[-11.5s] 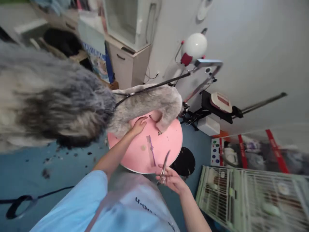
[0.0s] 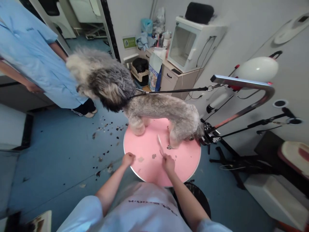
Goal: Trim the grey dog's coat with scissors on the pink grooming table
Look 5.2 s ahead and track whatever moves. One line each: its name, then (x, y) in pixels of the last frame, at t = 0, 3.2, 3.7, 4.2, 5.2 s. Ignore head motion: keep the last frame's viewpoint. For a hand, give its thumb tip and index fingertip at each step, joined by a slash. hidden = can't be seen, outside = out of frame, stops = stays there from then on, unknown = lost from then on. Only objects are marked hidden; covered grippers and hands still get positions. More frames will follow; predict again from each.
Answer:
silver grooming scissors: hidden (184, 159) (182, 144) (182, 147) (181, 148)
purple metal grooming comb: (160, 145) (176, 159) stops
left hand: (135, 155)/(135, 157) (179, 122)/(179, 123) (182, 122)/(181, 123) stops
right hand: (164, 159)/(163, 157) (187, 167)/(183, 164) (189, 149)/(183, 149) (188, 152)/(182, 150) (187, 154)/(181, 152)

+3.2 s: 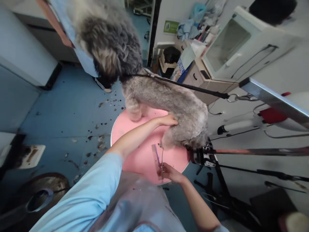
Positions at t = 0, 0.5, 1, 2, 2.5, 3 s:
silver grooming scissors: (162, 165) (166, 148) (164, 151) (164, 153) (161, 153) (157, 152)
right hand: (160, 174)/(159, 169) (169, 157)/(164, 154) (167, 159)/(163, 155) (167, 161)/(163, 157) (163, 162)/(159, 158) (156, 159)/(155, 155)

